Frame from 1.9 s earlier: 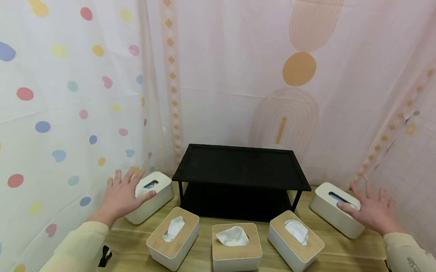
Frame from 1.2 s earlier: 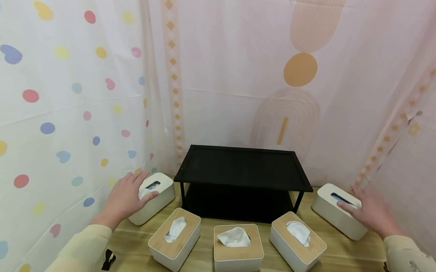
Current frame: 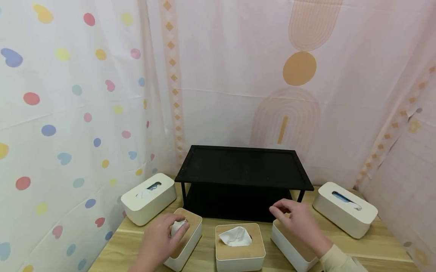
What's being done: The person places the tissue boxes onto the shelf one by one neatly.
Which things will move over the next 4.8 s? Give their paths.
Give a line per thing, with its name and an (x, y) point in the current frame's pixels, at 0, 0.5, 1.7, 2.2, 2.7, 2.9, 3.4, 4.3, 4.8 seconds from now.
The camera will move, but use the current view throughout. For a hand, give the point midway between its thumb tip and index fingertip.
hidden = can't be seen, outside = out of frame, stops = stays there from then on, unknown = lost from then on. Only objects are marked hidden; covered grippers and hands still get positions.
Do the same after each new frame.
white tissue box with wooden lid: (178, 239) (178, 239) (200, 227) (204, 224) (206, 212) (206, 211) (207, 206) stops
left hand: (178, 220) (163, 226) (179, 220) (182, 221) (183, 206) (183, 207) (187, 209) (189, 219) (189, 222)
right hand: (259, 209) (213, 218) (208, 221) (212, 223) (212, 218) (212, 210) stops

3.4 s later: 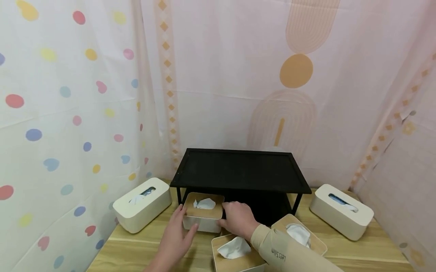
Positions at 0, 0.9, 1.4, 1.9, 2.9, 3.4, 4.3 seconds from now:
white tissue box with wooden lid: (204, 212) (204, 210) (203, 208) (203, 207) (202, 203) stops
left hand: (182, 215) (185, 225) (185, 229) (185, 230) (182, 217) (181, 214) (182, 221)

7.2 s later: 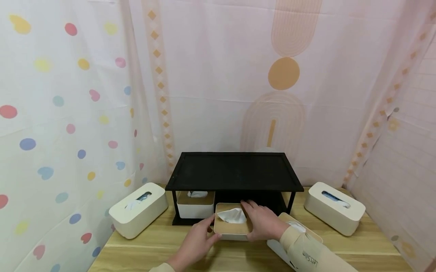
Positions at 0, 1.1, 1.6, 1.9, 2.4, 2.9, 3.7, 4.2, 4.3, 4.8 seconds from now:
white tissue box with wooden lid: (232, 221) (234, 215) (234, 212) (234, 210) (233, 207) (233, 206) stops
left hand: (209, 223) (210, 227) (210, 227) (210, 226) (210, 223) (210, 219) (209, 217) (209, 217) (210, 217) (230, 221)
right hand: (233, 218) (235, 215) (240, 217) (241, 214) (240, 214) (238, 214) (237, 215) (238, 215) (238, 214) (277, 207)

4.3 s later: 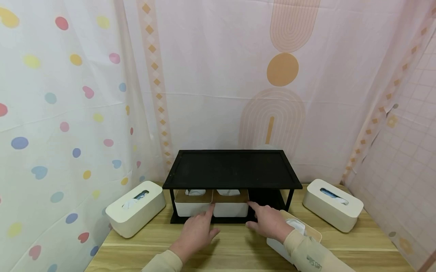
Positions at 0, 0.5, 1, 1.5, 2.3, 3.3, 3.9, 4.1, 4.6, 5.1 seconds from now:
white tissue box with wooden lid: (294, 238) (294, 238) (294, 239) (285, 234) (277, 232) (271, 215) (269, 210) (269, 208) (269, 206) (268, 204)
left hand: (208, 215) (228, 219) (259, 228) (260, 236) (248, 228) (245, 216) stops
right hand: (236, 212) (275, 205) (306, 238) (293, 232) (287, 228) (277, 217) (277, 214) (278, 213) (276, 215) (273, 214)

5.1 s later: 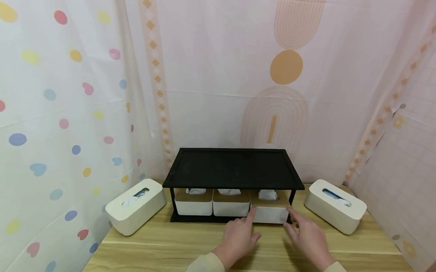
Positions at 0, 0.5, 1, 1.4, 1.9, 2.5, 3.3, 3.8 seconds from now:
long cream tissue box: (136, 206) (136, 206) (136, 206) (136, 206) (136, 206) (136, 206) (138, 205) (137, 221)
left hand: (247, 219) (247, 216) (246, 216) (245, 217) (225, 228) (148, 204) (124, 202) (119, 219)
right hand: (274, 214) (273, 212) (271, 222) (269, 229) (272, 242) (271, 246) (269, 241) (255, 240)

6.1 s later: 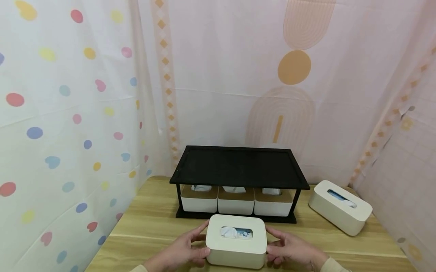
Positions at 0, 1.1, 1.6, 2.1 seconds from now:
long cream tissue box: (236, 240) (221, 191) (213, 175) (210, 167)
left hand: (200, 233) (183, 186) (181, 166) (176, 167)
right hand: (255, 233) (246, 187) (232, 171) (227, 167)

